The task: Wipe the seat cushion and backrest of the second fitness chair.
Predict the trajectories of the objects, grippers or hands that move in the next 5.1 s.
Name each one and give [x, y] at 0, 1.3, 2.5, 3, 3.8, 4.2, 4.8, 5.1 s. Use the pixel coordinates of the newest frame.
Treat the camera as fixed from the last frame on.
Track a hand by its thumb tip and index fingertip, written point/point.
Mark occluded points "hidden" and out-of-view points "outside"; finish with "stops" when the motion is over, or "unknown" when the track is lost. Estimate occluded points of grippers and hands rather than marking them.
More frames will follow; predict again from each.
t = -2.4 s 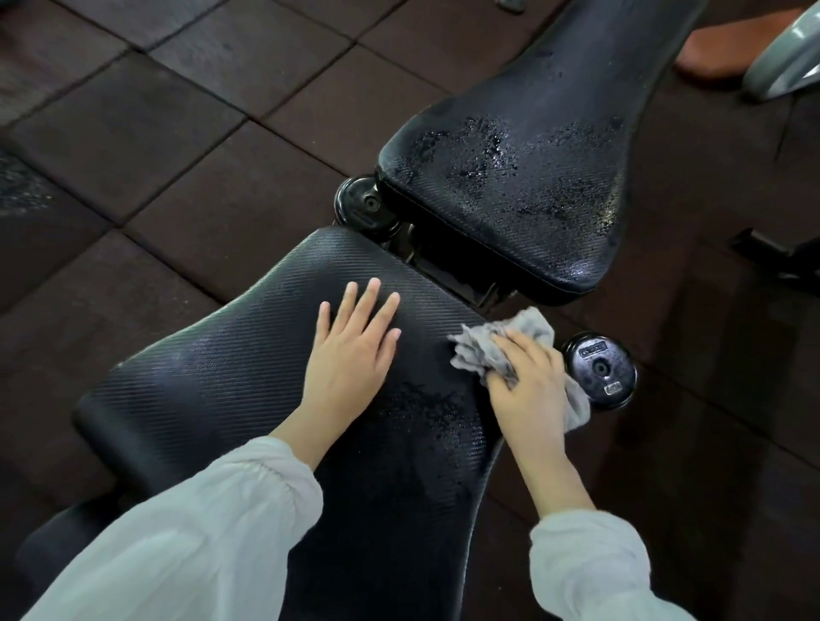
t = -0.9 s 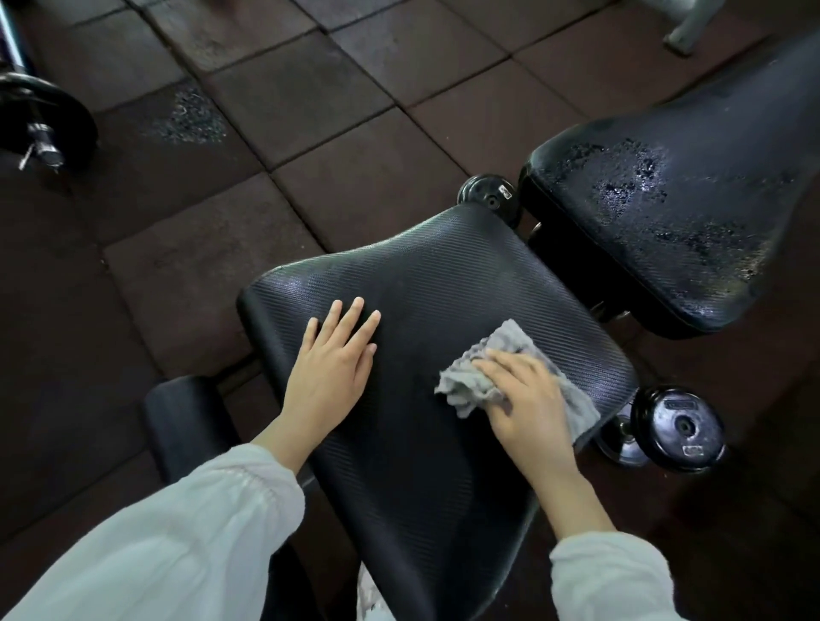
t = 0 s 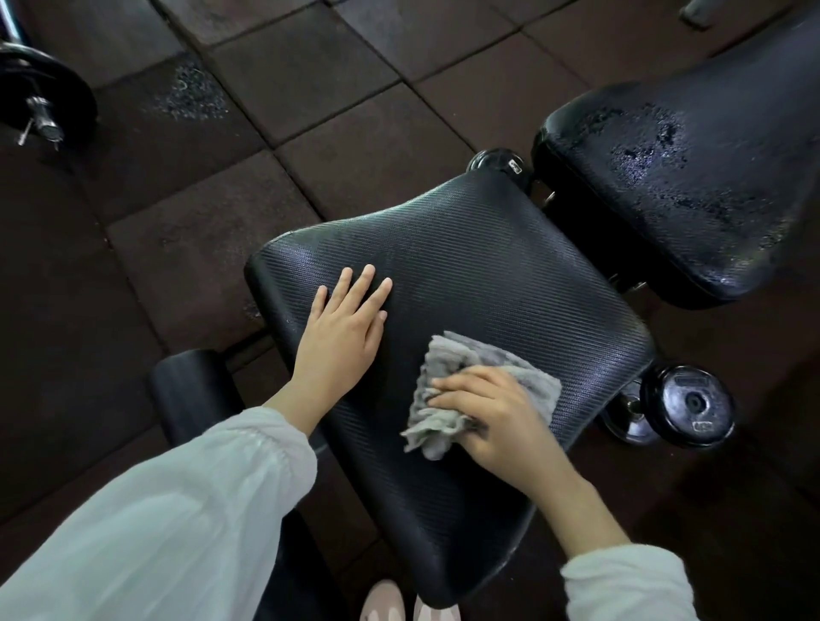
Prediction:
gray cleaning cloth: [477, 388] [517, 460] [626, 390] outside [748, 202] [745, 234] [764, 219] [761, 250]
left hand: [383, 311]/[384, 280] [430, 382]/[433, 351] [529, 379]/[512, 339] outside/[762, 242] [650, 168]/[603, 156] [631, 207]/[594, 191] [649, 217]/[626, 187] [650, 214]/[625, 187]
right hand: [455, 427]/[431, 402] [490, 494]/[466, 462] [600, 393]/[591, 362] outside [728, 231]/[714, 198] [725, 272]/[718, 233] [752, 242]/[725, 223] [763, 276]/[726, 266]

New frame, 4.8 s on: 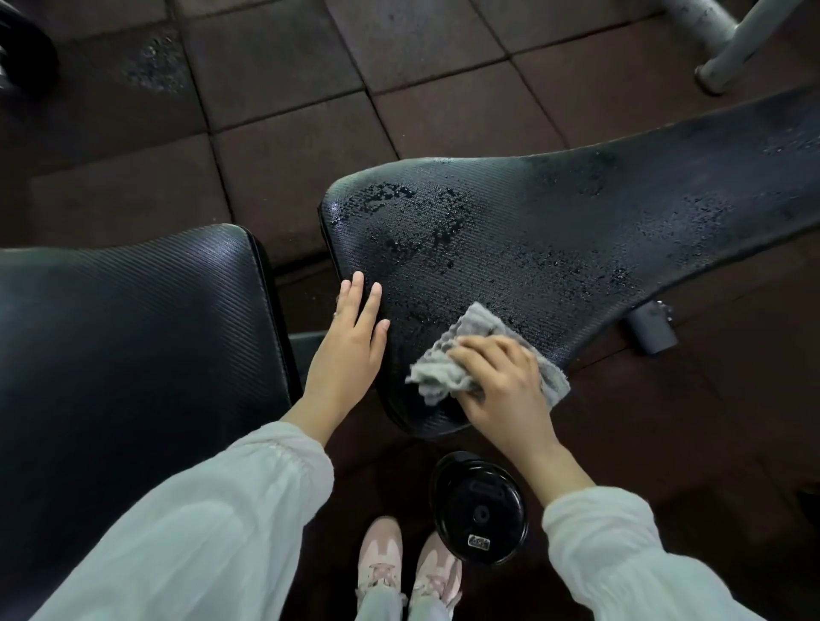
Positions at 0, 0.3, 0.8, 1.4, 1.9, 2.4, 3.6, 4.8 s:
gray cleaning cloth: [484, 360] [465, 395] [455, 385] [474, 369] [463, 344] [414, 305] [413, 300] [408, 273]
left hand: [384, 320]/[375, 281] [383, 318]/[373, 280] [375, 313]/[373, 278] [380, 316]/[375, 281] [378, 316]/[373, 286] [273, 320]/[259, 298] [272, 318]/[259, 295] [319, 231]/[328, 207]
right hand: [457, 383]/[449, 351] [449, 426]/[425, 401] [443, 418]/[414, 399] [462, 394]/[429, 374] [444, 363]/[421, 344] [387, 328]/[373, 299] [392, 326]/[374, 307] [383, 291]/[369, 274]

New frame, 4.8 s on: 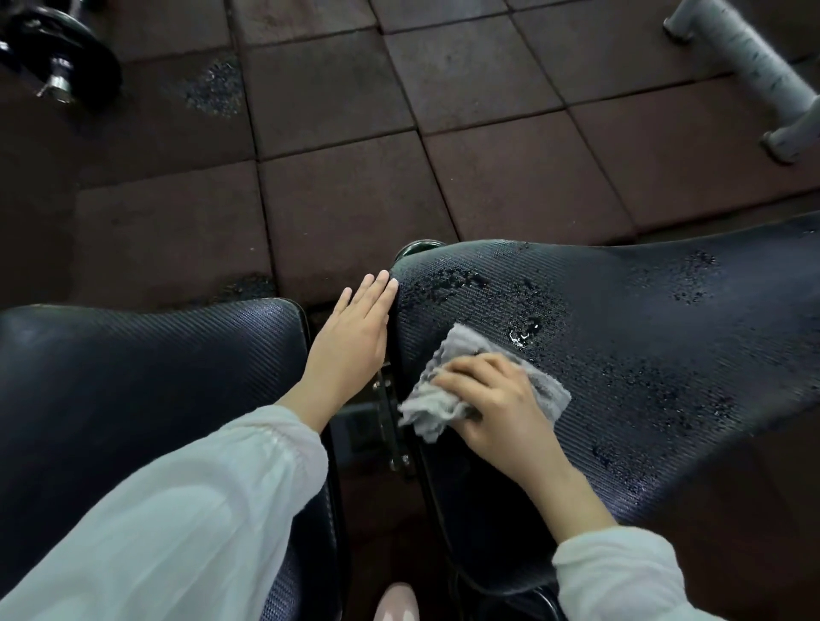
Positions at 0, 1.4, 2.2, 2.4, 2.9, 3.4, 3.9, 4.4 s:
gray cleaning cloth: [480, 383] [471, 339] [462, 320] [477, 311] [465, 279] [466, 280] [502, 273] [537, 271]
left hand: [379, 316]/[389, 285] [383, 273]/[389, 249] [377, 242]/[381, 240] [387, 245]/[382, 243] [385, 244]/[384, 240] [378, 242]/[378, 237] [407, 264]/[399, 242] [461, 299]/[459, 260]
right hand: [450, 403]/[433, 376] [444, 362]/[424, 341] [437, 339]/[415, 321] [445, 322]/[431, 293] [437, 297]/[418, 271] [437, 294]/[421, 271] [469, 289]/[454, 263] [502, 285]/[492, 256]

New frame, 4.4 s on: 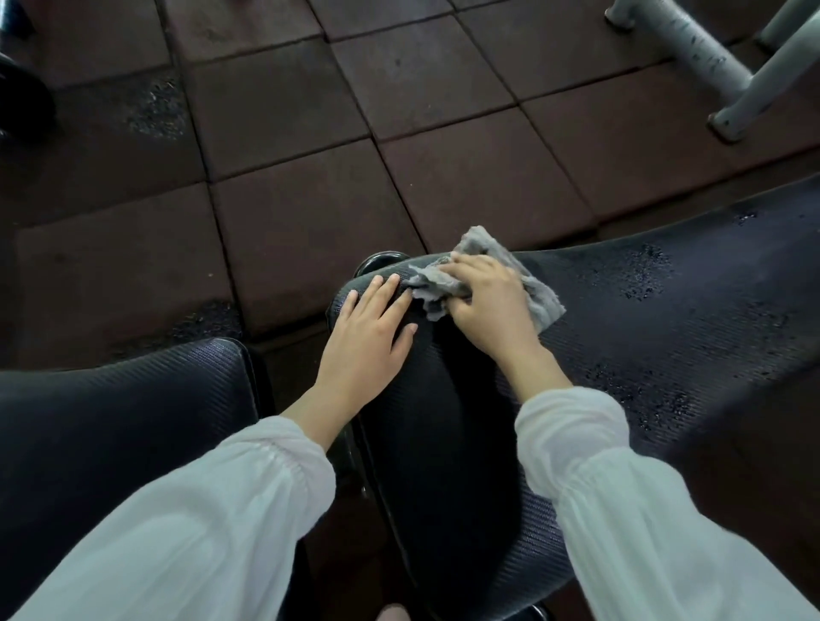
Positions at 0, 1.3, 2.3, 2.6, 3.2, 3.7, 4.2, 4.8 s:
gray cleaning cloth: [487, 282] [598, 365] [624, 469] [605, 507] [647, 479] [668, 462] [645, 460] [710, 383]
left hand: [411, 319]/[406, 278] [473, 341]/[469, 296] [473, 342]/[469, 296] [521, 375]/[503, 340] [536, 387]/[519, 359] [536, 385]/[521, 354] [562, 370]/[556, 324] [580, 377]/[550, 346]
right hand: [453, 299]/[441, 270] [566, 364]/[551, 335] [608, 488]/[578, 442] [593, 546]/[555, 502] [642, 508]/[598, 463] [652, 486]/[616, 444] [633, 493]/[591, 449] [696, 410]/[665, 368]

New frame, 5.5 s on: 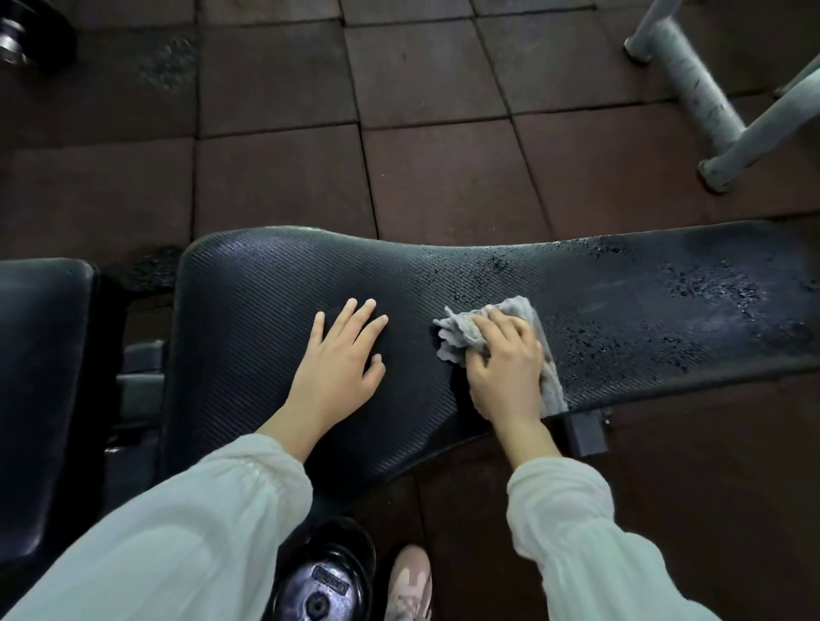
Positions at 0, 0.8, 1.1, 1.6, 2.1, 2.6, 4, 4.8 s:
gray cleaning cloth: [502, 348] [466, 349] [476, 312] [454, 266] [444, 263] [404, 249] [576, 269] [574, 348]
left hand: [380, 354]/[378, 320] [386, 350]/[378, 320] [383, 336]/[375, 310] [382, 295]/[367, 274] [382, 296]/[367, 276] [379, 298]/[359, 274] [466, 277]/[440, 252] [504, 295]/[487, 278]
right hand: [470, 346]/[467, 323] [443, 363]/[424, 339] [445, 313]/[448, 288] [428, 267]/[427, 251] [422, 266]/[418, 246] [385, 254]/[377, 240] [559, 269]/[552, 251] [564, 368]/[540, 338]

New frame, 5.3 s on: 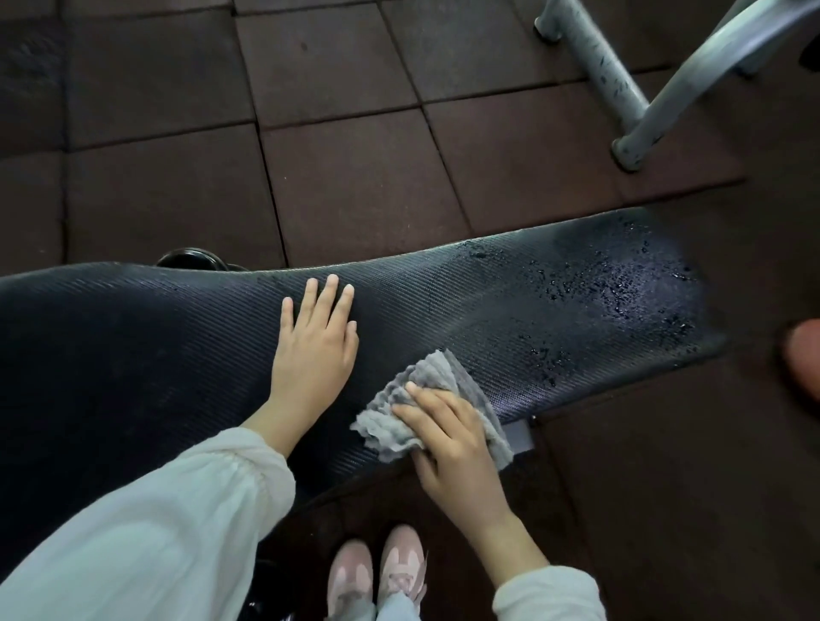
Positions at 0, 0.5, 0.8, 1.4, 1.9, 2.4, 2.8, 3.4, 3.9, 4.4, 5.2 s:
gray cleaning cloth: [430, 411] [423, 416] [524, 365] [506, 296] [540, 263] [549, 253] [548, 286] [636, 284] [600, 289] [580, 357] [634, 347]
left hand: [352, 321]/[343, 295] [353, 324]/[344, 298] [357, 321]/[349, 291] [387, 296]/[383, 263] [413, 281]/[402, 263] [417, 282]/[401, 267] [420, 276]/[411, 246] [483, 278]/[464, 259] [485, 276]/[465, 254] [484, 277]/[463, 256] [532, 290]/[508, 265]
right hand: [419, 439]/[395, 403] [413, 445]/[392, 402] [505, 357]/[504, 337] [482, 299]/[479, 277] [517, 260]/[515, 243] [528, 255]/[519, 239] [538, 304]/[515, 287] [617, 282]/[603, 265] [582, 301]/[565, 281] [567, 376]/[543, 349] [617, 361]/[600, 332]

